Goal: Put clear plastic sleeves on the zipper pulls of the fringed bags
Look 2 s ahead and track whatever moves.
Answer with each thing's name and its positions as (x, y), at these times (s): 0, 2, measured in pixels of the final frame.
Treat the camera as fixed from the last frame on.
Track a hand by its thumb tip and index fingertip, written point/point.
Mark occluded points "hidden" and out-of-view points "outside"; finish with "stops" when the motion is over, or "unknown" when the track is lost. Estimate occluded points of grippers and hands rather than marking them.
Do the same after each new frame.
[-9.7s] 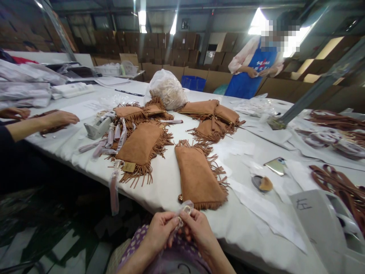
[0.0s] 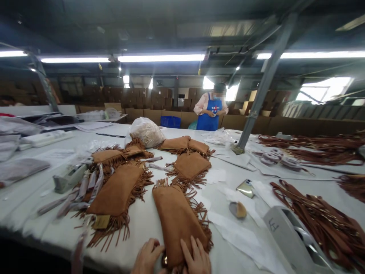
brown fringed suede bag with wrist strap: (179, 221) (164, 210)
left hand: (164, 265)/(168, 251) (182, 239)/(187, 237)

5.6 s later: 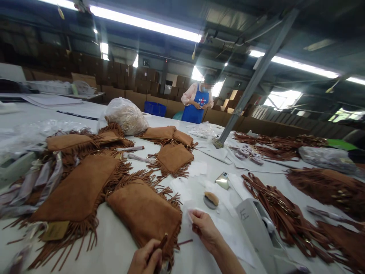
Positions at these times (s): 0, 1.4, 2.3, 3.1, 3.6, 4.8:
brown fringed suede bag with wrist strap: (145, 213) (143, 215) (142, 211) (140, 207) (141, 212) (146, 223)
small translucent plastic sleeve: (191, 215) (173, 229) (169, 236) (174, 217) (179, 216) (160, 272)
left hand: (162, 246)/(164, 255) (161, 250)/(166, 252) (155, 267)/(161, 239) (168, 236)/(171, 223) (169, 229)/(170, 231) outside
right hand: (186, 212)/(187, 217) (171, 234)/(170, 232) (160, 242)/(158, 243) (169, 226)/(169, 233) (170, 228)/(170, 231) outside

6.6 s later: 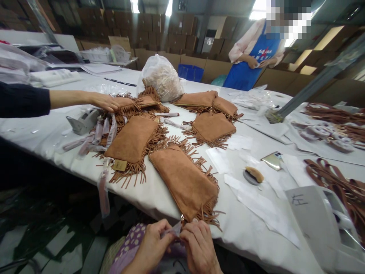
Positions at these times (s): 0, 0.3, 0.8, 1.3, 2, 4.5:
small translucent plastic sleeve: hidden hidden hidden (191, 226) (192, 225) (199, 216)
left hand: (174, 232)/(173, 239) (177, 233)/(176, 238) (180, 224)/(180, 236) (178, 217)/(171, 228) unknown
right hand: (188, 236)/(180, 239) (189, 226)/(185, 220) (189, 226)/(182, 215) (197, 228)/(193, 221) (177, 219)/(175, 226) (187, 208)/(187, 230)

